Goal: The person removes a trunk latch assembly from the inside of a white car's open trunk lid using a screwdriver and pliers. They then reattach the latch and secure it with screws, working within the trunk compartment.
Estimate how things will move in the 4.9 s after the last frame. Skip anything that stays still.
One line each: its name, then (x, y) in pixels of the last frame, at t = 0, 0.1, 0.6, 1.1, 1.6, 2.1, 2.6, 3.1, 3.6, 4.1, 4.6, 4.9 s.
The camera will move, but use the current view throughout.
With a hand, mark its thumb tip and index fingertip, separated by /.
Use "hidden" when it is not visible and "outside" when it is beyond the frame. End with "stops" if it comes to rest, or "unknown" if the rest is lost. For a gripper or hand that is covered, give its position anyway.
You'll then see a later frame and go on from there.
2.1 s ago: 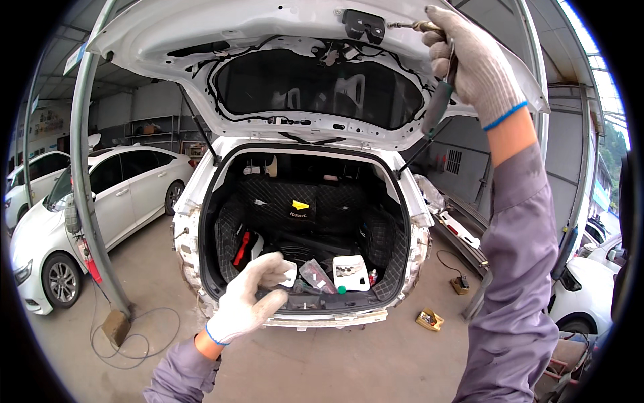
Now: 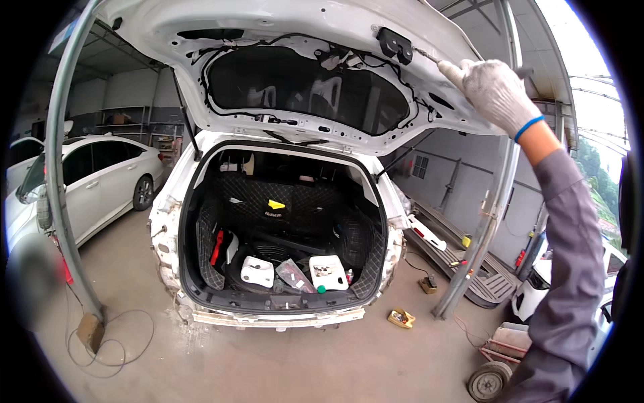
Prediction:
ratchet wrench with extension bar: (453, 70) (467, 81) (460, 74) (469, 79) (465, 73) (462, 68) (470, 80) (480, 87) (485, 85) (479, 88) (479, 83) (470, 74)
left hand: (251, 387)/(249, 388) outside outside outside/(239, 400) (277, 388)/(273, 383) (336, 282)/(337, 270) (412, 164)/(412, 156) (464, 67)/(469, 91) (475, 64)/(480, 84) (469, 62)/(470, 80) (465, 64)/(465, 76) (464, 65)/(464, 74)
right hand: (471, 81)/(456, 66) (472, 88)/(465, 66) (474, 84)/(464, 63) (477, 82)/(476, 66) (460, 72)/(462, 70) (460, 64)/(472, 60) (469, 84)/(485, 76) (479, 99)/(486, 92) (483, 106)/(489, 105) (493, 98)/(493, 86) (479, 94)/(481, 69) (476, 79)/(480, 68)

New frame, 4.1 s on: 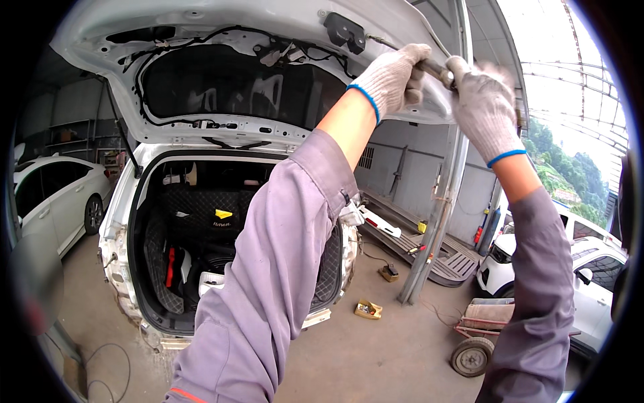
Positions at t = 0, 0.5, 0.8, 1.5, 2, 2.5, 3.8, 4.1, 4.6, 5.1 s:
ratchet wrench with extension bar: (437, 70) (437, 63) (426, 54) (425, 62) (423, 55) (435, 63) (436, 62) (435, 66) (430, 66) (480, 68)
left hand: (425, 41)/(427, 61) (420, 43)/(420, 56) (419, 44)/(419, 54) (415, 43)/(421, 60) (411, 40)/(415, 58) (398, 40)/(390, 35) (386, 45)/(382, 24) (390, 42)/(384, 22) (385, 41)/(381, 30) (403, 66)/(398, 59)
right hand: (453, 80)/(452, 67) (438, 75)/(439, 48) (434, 59)/(438, 47) (432, 61)/(444, 59) (438, 65)/(438, 52) (438, 68)/(443, 44) (443, 68)/(447, 53) (445, 74)/(449, 59) (435, 80)/(437, 59) (501, 101)/(508, 84)

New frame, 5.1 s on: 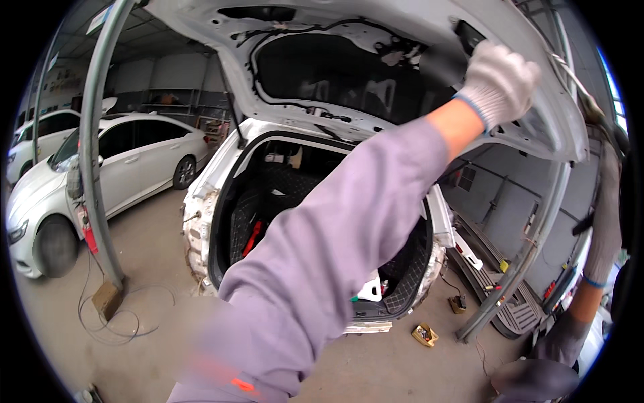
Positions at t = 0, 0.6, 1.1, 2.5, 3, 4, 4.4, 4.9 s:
ratchet wrench with extension bar: (589, 105) (520, 46) (503, 37) (494, 30) (509, 40) (526, 23) (520, 40) (521, 37)
left hand: (519, 87)/(515, 78) (450, 98)/(463, 102) (453, 113)/(461, 121) (466, 118)/(478, 128) (497, 2)/(513, 49) (502, 2)/(519, 34) (506, 18)/(520, 42) (508, 21)/(516, 50)
right hand: (604, 144)/(609, 127) (524, 54)/(530, 40) (506, 50)/(507, 26) (516, 58)/(489, 20) (505, 52)/(495, 16) (523, 33)/(507, 8) (536, 52)/(513, 20) (549, 47)/(527, 18)

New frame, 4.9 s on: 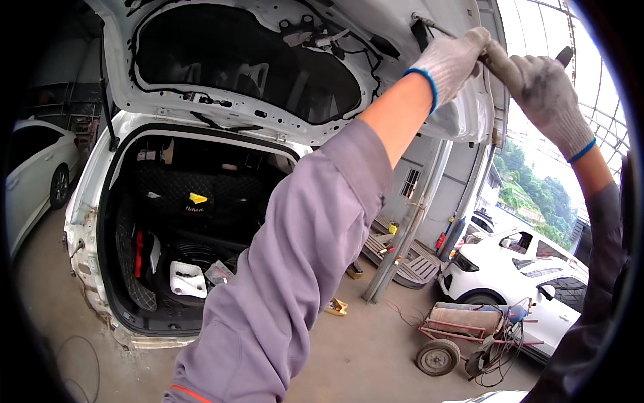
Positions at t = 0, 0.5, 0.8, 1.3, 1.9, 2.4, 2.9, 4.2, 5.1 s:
ratchet wrench with extension bar: (485, 57) (489, 60) (492, 69) (481, 61) (485, 59) (480, 54) (484, 61) (470, 59) (480, 52)
left hand: (480, 43)/(477, 67) (481, 40)/(483, 63) (482, 39)/(478, 65) (479, 35)/(476, 63) (483, 40)/(474, 67) (470, 36)/(459, 60) (465, 34)/(456, 53) (464, 36)/(460, 62) (462, 34)/(461, 60)
right hand: (506, 72)/(498, 46) (509, 76)/(505, 53) (495, 84)/(497, 61) (494, 64)/(491, 63) (498, 82)/(496, 58) (494, 68)/(497, 48) (492, 67)/(499, 49) (482, 73)/(486, 56) (496, 68)/(497, 48)

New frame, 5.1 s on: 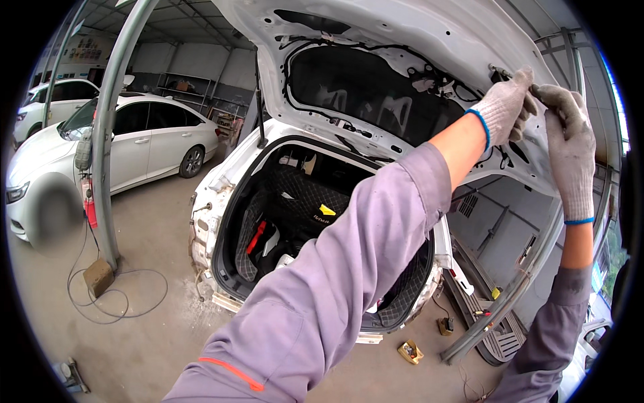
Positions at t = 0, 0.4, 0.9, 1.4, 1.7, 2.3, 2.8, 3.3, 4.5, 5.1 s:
ratchet wrench with extension bar: (538, 92) (532, 97) (536, 104) (526, 160) (490, 135) (484, 112) (408, 365) outside (287, 393) (337, 362)
left hand: (526, 76)/(527, 102) (521, 74)/(529, 100) (496, 71)/(492, 94) (487, 60)/(482, 58) (483, 60)/(476, 55) (481, 62)/(477, 53) (256, 321)/(258, 325) (252, 400)/(254, 402) (276, 381)/(279, 385) (246, 339)/(246, 340)
right hand: (549, 104)/(548, 83) (548, 116)/(547, 95) (548, 122)/(540, 106) (543, 130)/(542, 134) (518, 107)/(495, 121) (503, 93)/(489, 97) (422, 338)/(417, 343) outside (275, 387)/(280, 381) (351, 347)/(356, 347)

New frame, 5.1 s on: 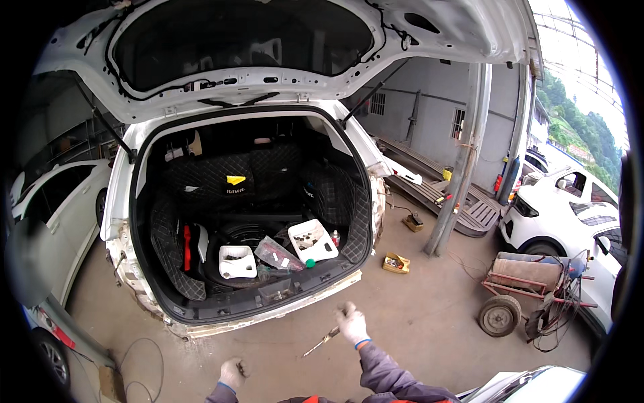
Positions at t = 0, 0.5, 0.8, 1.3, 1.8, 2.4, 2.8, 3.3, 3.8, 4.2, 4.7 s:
ratchet wrench with extension bar: (332, 333) (385, 167) (426, 22) (437, 3) outside outside (489, 48) (418, 247) (379, 327) (335, 289) (313, 279)
black trunk latch assembly: outside outside outside outside outside outside outside (320, 192) (295, 344) (299, 320) (281, 283)
left hand: (239, 360)/(240, 361) (199, 285)/(204, 292) (271, 32)/(278, 29) outside outside outside outside (312, 202)/(305, 190) (280, 344)/(288, 341) (284, 316)/(293, 313) (273, 276)/(288, 269)
right hand: (336, 312)/(341, 308) (384, 112)/(396, 81) outside outside outside outside outside (425, 208)/(418, 212) (384, 318)/(378, 324) (337, 290)/(338, 287) (320, 286)/(312, 276)

